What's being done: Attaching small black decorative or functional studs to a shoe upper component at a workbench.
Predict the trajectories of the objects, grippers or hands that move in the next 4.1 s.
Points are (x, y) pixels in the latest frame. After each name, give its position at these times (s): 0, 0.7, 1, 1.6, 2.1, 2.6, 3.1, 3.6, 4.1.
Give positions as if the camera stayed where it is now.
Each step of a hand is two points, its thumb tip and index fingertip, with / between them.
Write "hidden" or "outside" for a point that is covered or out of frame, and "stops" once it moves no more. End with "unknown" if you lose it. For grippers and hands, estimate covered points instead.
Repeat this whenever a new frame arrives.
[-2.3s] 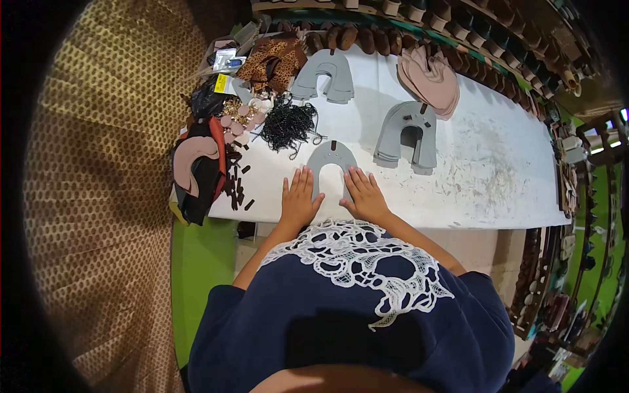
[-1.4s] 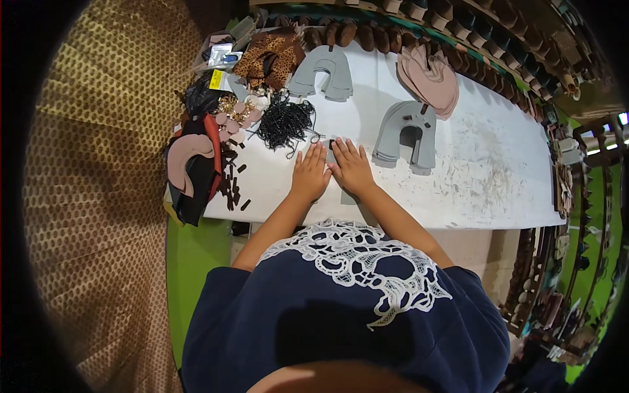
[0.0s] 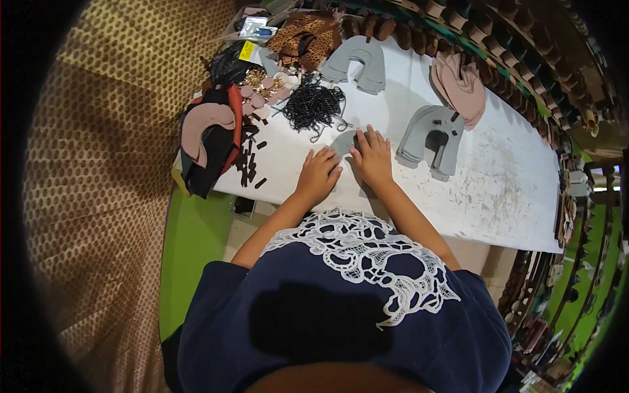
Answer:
grey U-shaped shoe upper: (346, 145) (346, 145) (346, 145) (346, 145) (346, 145) (346, 145) (346, 145) (360, 146) (362, 148)
small black stud strip: hidden hidden hidden (278, 146) (308, 147) (356, 159) (365, 154) stops
left hand: (339, 170)/(337, 157) (261, 169)/(262, 167) (252, 164)/(254, 160) (269, 154)/(269, 146) (302, 158)/(302, 147) (338, 163)/(338, 159) (349, 150)/(348, 132) (352, 149)/(348, 139) (356, 152)/(353, 146)
right hand: (351, 150)/(359, 131) (275, 164)/(268, 157) (264, 160)/(259, 156) (283, 150)/(286, 141) (311, 148)/(313, 148) (356, 161)/(358, 159) (368, 155)/(370, 154) (366, 156)/(369, 153) (359, 166)/(363, 156)

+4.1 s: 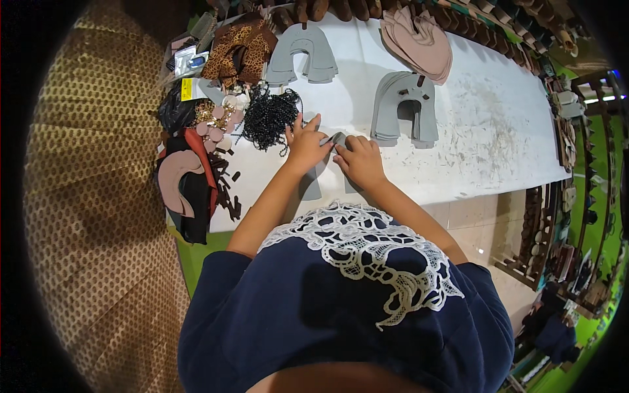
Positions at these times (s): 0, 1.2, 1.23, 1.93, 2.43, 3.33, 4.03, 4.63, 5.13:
left hand: (331, 146)/(325, 140) (333, 162)/(333, 151) (334, 163)/(333, 151) (331, 145)/(329, 143) stops
right hand: (337, 160)/(338, 149) (344, 166)/(345, 154) stops

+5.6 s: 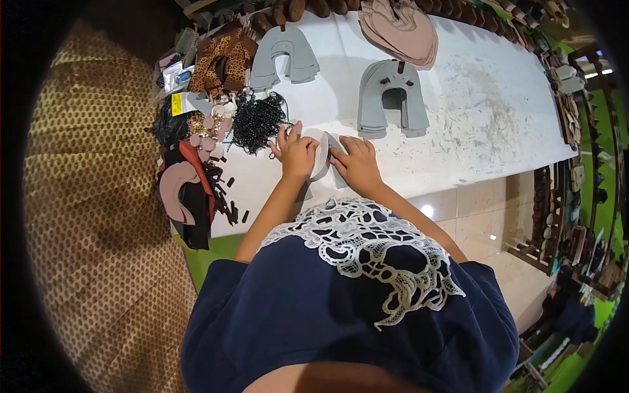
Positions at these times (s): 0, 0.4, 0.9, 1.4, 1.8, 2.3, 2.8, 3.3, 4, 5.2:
left hand: (315, 145)/(314, 146) (313, 145)/(312, 147) (310, 145)/(309, 145) (308, 144)/(306, 143) (309, 143)/(309, 142) (311, 143)/(309, 144) (308, 139)/(304, 139) (311, 141)/(304, 140) (309, 141)/(309, 126) (310, 141)/(306, 126)
right hand: (334, 162)/(333, 149) (333, 163)/(331, 150) (332, 163)/(331, 152) (331, 163)/(331, 154) (332, 164)/(331, 152) (333, 163)/(331, 151) (333, 163)/(328, 151) (333, 163)/(325, 148) (325, 151)/(325, 144) (332, 159)/(330, 147)

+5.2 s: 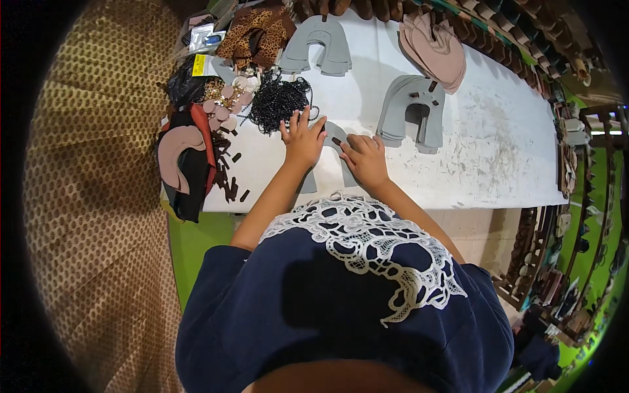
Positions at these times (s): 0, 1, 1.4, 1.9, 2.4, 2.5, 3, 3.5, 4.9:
left hand: (324, 134)/(324, 119) (328, 128)/(325, 130) (323, 140)/(326, 136) (321, 135)/(321, 134) (330, 132)/(321, 128) (332, 137)/(321, 130) (325, 139)/(319, 126) (327, 151)/(329, 136) (243, 170)/(244, 163)
right hand: (343, 157)/(344, 145) (340, 157)/(339, 143) (340, 156)/(339, 142) (340, 156)/(338, 143) (340, 155)/(337, 142) (340, 155)/(337, 142) (340, 156)/(337, 143) (338, 157)/(338, 140) (260, 191)/(255, 185)

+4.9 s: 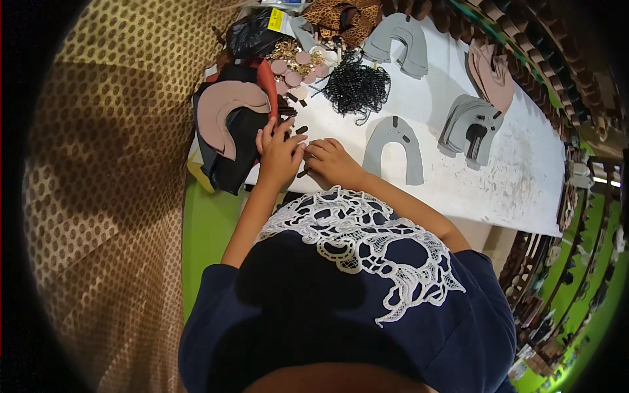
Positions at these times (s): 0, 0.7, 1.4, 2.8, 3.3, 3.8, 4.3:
small black stud strip: (306, 154) (366, 148) (374, 134) hidden (373, 135) stops
left hand: (300, 146)/(303, 139) (359, 150)/(358, 147) (376, 138)/(373, 136) (375, 143)/(377, 134) (376, 155)/(372, 142) (377, 157)/(374, 138) (377, 157)/(372, 131)
right hand: (314, 172)/(310, 165) (367, 155)/(370, 148) (398, 153)/(401, 145) (379, 131)/(383, 124) (379, 125)/(381, 125) (382, 126)/(379, 121) (383, 124)/(380, 110)

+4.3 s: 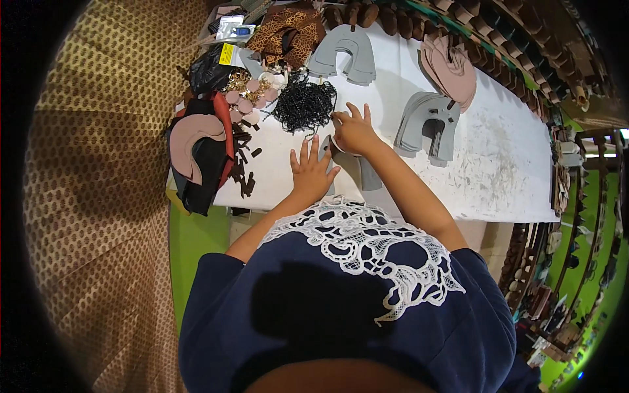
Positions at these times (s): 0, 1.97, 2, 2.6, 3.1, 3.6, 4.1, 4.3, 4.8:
grey U-shaped shoe upper: (340, 149) (341, 142) (341, 142) (341, 142) (344, 143) (361, 147) (436, 145) (441, 117) (441, 115)
small black stud strip: (358, 146) (358, 146) (358, 146) (358, 146) (358, 146) (372, 153) (447, 149) (449, 127) (448, 127)
small black stud strip: (326, 148) hidden hidden (333, 147) (333, 147) (345, 150) (417, 142) (424, 117) hidden
left hand: (337, 168)/(329, 144) (336, 169)/(333, 148) (336, 169)/(333, 148) (335, 170)/(329, 147) (328, 158)/(322, 145) (337, 152)/(332, 151) (408, 140)/(402, 137) (415, 117)/(409, 114) (415, 148)/(424, 121)
right hand: (339, 136)/(336, 122) (335, 148)/(343, 127) (336, 147)/(343, 128) (359, 161)/(360, 150) (364, 156)/(370, 143) (380, 160)/(385, 157) (447, 159)/(451, 156) (451, 134)/(453, 133) (424, 146)/(436, 126)

